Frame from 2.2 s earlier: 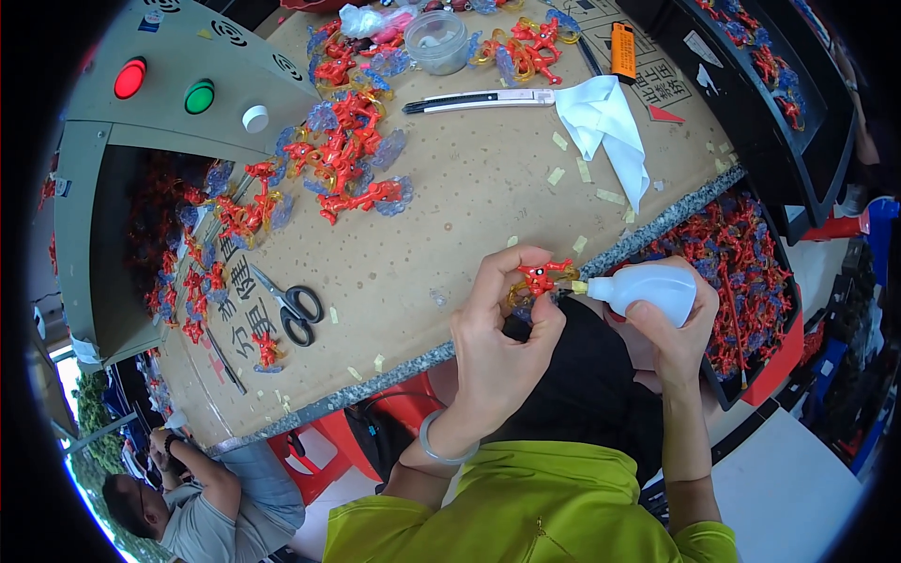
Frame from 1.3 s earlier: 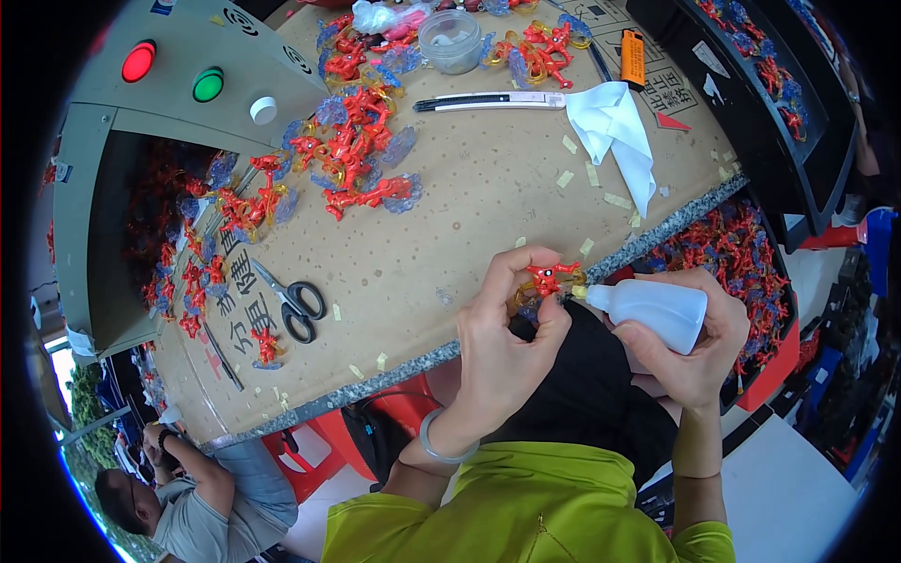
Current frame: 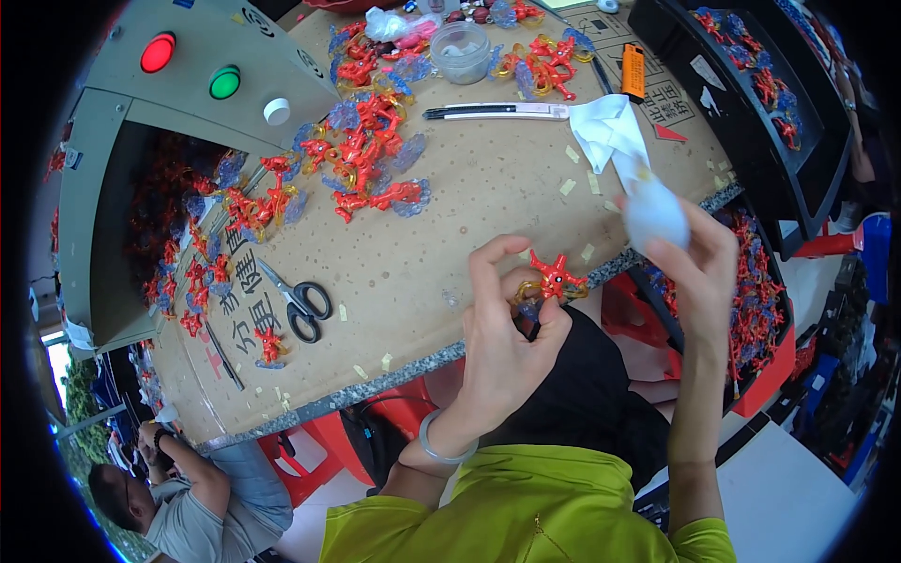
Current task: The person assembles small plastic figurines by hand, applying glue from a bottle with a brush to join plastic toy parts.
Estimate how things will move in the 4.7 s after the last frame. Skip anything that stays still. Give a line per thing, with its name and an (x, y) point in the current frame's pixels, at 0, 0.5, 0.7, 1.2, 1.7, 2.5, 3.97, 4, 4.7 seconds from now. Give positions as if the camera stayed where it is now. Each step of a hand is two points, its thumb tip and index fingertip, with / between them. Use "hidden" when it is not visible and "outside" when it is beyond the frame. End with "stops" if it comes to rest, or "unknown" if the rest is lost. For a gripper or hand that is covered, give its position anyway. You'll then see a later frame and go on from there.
white plastic glue bottle: (653, 214) (548, 181) stops
red figurine with blue base: (549, 283) (553, 281) (555, 284) (557, 286) (556, 284) (555, 284) (694, 400) (698, 406) (735, 435)
left hand: (545, 302)/(529, 251) (546, 294)/(518, 254) (544, 291)/(518, 255) (542, 292)/(527, 257) (543, 291)/(525, 255) (545, 293)/(527, 257) (676, 405)/(693, 378) (681, 411)/(697, 382) (741, 419)/(738, 401)
right hand: (653, 241)/(647, 193) (610, 240)/(609, 209) (577, 273)/(573, 258) (574, 275)/(570, 263) (575, 274)/(568, 263) (575, 275)/(569, 265) (711, 409)/(712, 394) (713, 413)/(714, 400) (744, 431)/(748, 421)

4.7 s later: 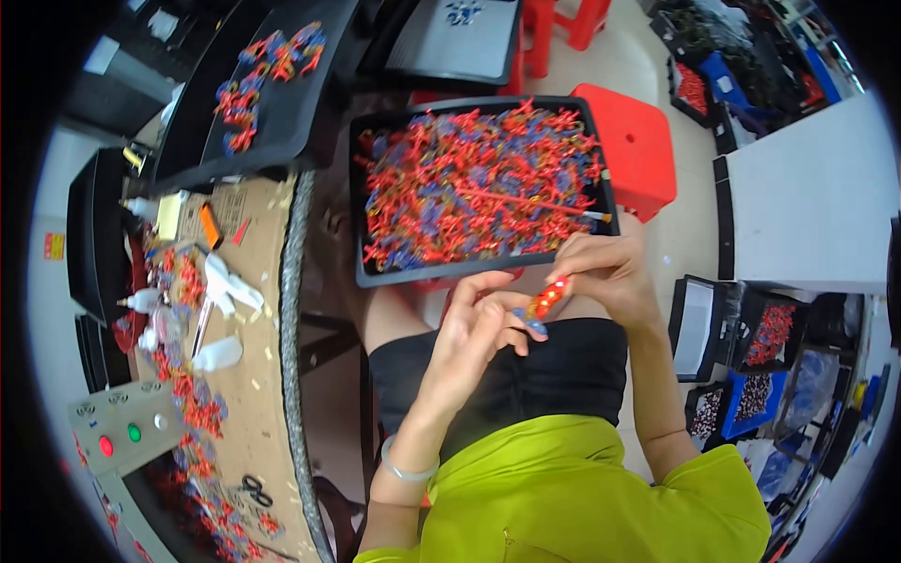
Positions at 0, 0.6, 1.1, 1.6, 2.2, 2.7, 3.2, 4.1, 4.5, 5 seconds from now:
red figurine with blue base: (543, 304) (493, 310) (477, 314) (480, 309) (473, 307) (394, 220) hidden hidden hidden hidden
red figurine with blue base: hidden hidden hidden hidden hidden hidden hidden (461, 258) (479, 291) (475, 297)
long red-handled paintbrush: (535, 203) (535, 203) (535, 203) (535, 203) (535, 203) hidden hidden (563, 238) (549, 256) (546, 251)
left hand: (498, 304)/(507, 277) (495, 326)/(480, 294) (485, 325)/(466, 299) (480, 325)/(462, 292) (448, 310)/(455, 286) (444, 305)/(448, 290) (432, 258)/(430, 246) (471, 264)/(459, 256) (485, 297)/(481, 292) (479, 304)/(480, 302)
right hand: (558, 283)/(551, 271) (518, 284)/(504, 271) (499, 300)/(490, 292) (494, 291)/(485, 282) (498, 284)/(494, 280) (420, 184)/(414, 183) (512, 187)/(515, 183) (536, 225)/(521, 209) (485, 263)/(503, 255) (482, 273)/(505, 262)

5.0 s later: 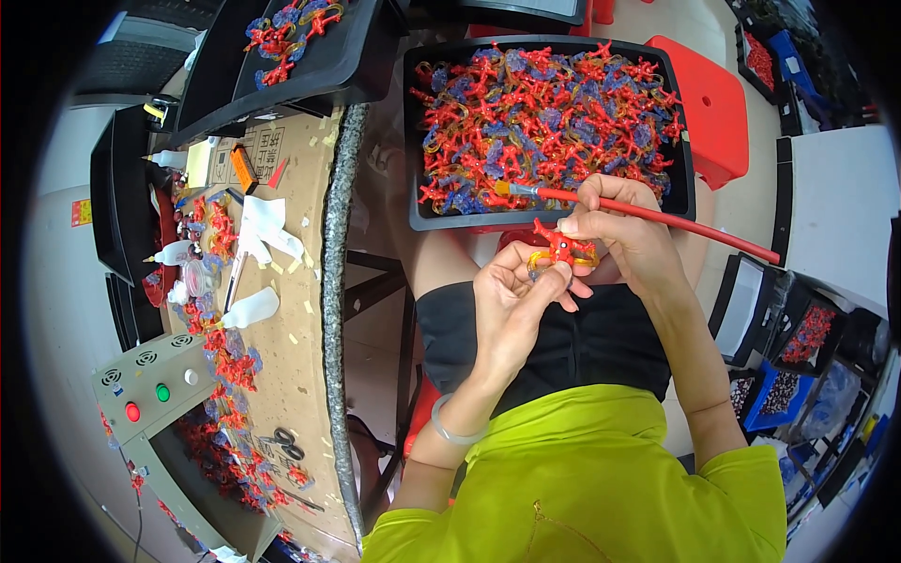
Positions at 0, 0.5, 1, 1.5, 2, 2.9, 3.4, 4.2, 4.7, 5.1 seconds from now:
white plastic glue bottle: (252, 310) (252, 310) (252, 310) (252, 310) (252, 310) (252, 310) (279, 300) (300, 314) stops
red figurine with blue base: (560, 253) (548, 251) (555, 254) (553, 270) (535, 268) (319, 359) (294, 340) stops
long red-handled paintbrush: (645, 213) (706, 202) (755, 204) (610, 255) (587, 227) (559, 160) stops
left hand: (565, 262)/(565, 259) (552, 261)/(543, 256) (559, 268)/(548, 259) (516, 265)/(559, 219) (541, 310)/(527, 219) (350, 380)/(290, 344) (317, 355)/(272, 330) (326, 357)/(277, 324) stops
right hand: (571, 226)/(598, 218) (688, 210)/(647, 215) (667, 167)/(655, 161) (574, 245)/(584, 253) (557, 235)/(550, 238) (339, 275)/(304, 250) (288, 310)/(268, 278) (298, 336)/(304, 294) (293, 339)/(300, 296) (291, 339)/(298, 295)

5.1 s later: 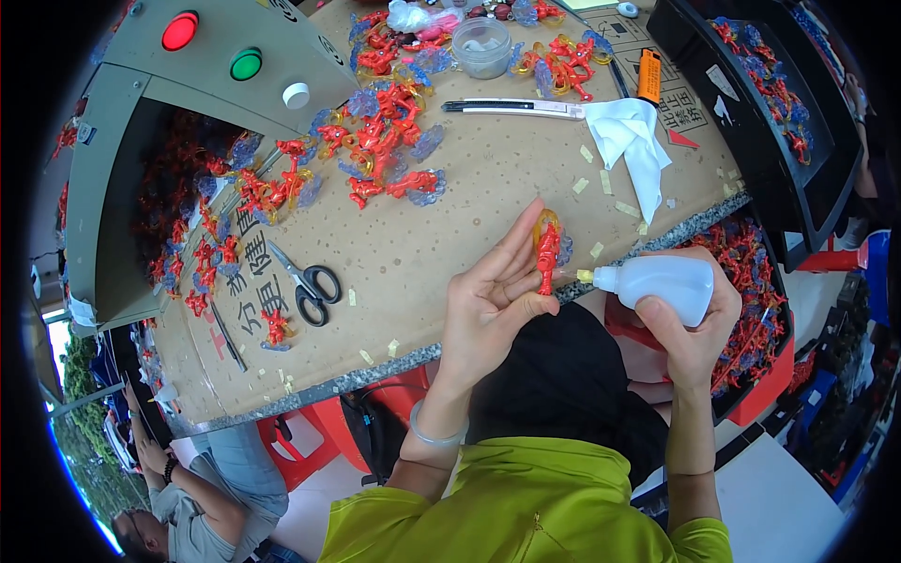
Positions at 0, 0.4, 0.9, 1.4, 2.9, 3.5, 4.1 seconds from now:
white plastic glue bottle: (659, 287) (658, 288) (667, 284) (555, 168) (550, 170) (576, 182) (663, 304)
red figurine with blue base: (549, 251) (551, 251) (552, 255) (549, 267) (557, 273) (542, 270) (554, 276)
white cloth: (629, 144) (629, 144) (629, 144) (629, 144) (631, 211) (606, 155) (606, 155)
left hand: (562, 306)/(528, 207) (563, 307)/(532, 208) (568, 309)/(537, 213) (570, 316)/(537, 219) (578, 327)/(548, 229) (560, 318)/(531, 225) (571, 331)/(547, 234)
right hand: (644, 299)/(653, 260) (641, 301)/(651, 263) (674, 306)/(659, 257) (558, 191)/(551, 142) (645, 214)/(652, 187) (561, 203)/(566, 145) (663, 323)/(643, 276)

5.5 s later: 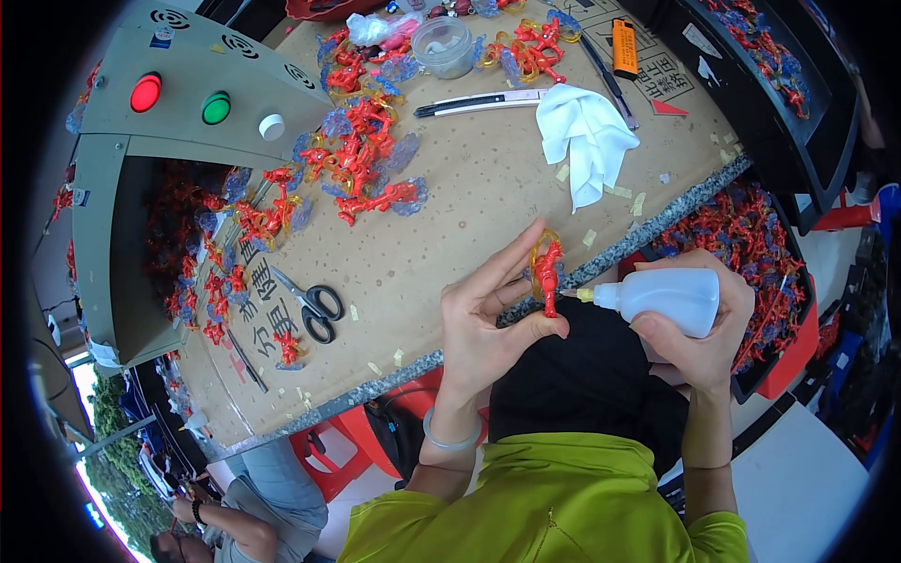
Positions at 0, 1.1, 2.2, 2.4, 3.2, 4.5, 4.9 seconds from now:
white plastic glue bottle: (663, 300) (506, 182) stops
red figurine with blue base: (548, 272) (676, 405) (711, 402) (707, 401) (715, 424) (703, 396) (702, 396)
left hand: (573, 327)/(535, 229) (666, 413)/(674, 373) (709, 410)/(715, 390) (705, 410)/(711, 386) (712, 437)/(725, 412) (704, 405)/(705, 385) (702, 402)/(705, 383)
right hand: (635, 324)/(651, 275) (708, 374)/(700, 361) (728, 422)/(731, 416) (726, 422)/(728, 417) (720, 450)/(734, 443) (717, 413)/(719, 406) (717, 415)/(719, 405)

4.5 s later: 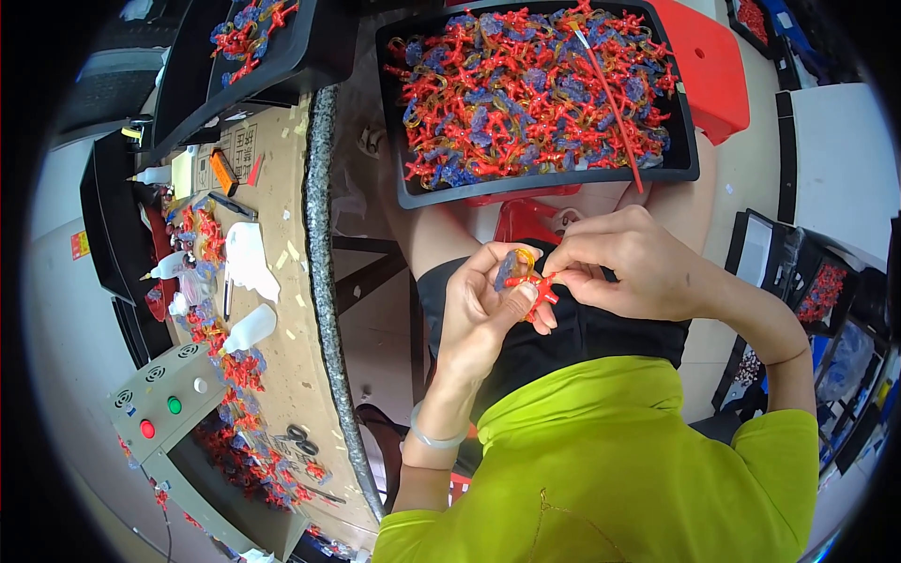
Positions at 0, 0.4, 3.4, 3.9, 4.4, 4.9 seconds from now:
red figurine with blue base: (527, 280) (525, 282) (513, 281) (510, 280) stops
left hand: (541, 285)/(537, 258) (537, 284)/(535, 258) (526, 282)/(524, 258) (525, 281)/(523, 258) (526, 287)/(524, 258) (523, 285)/(511, 252)

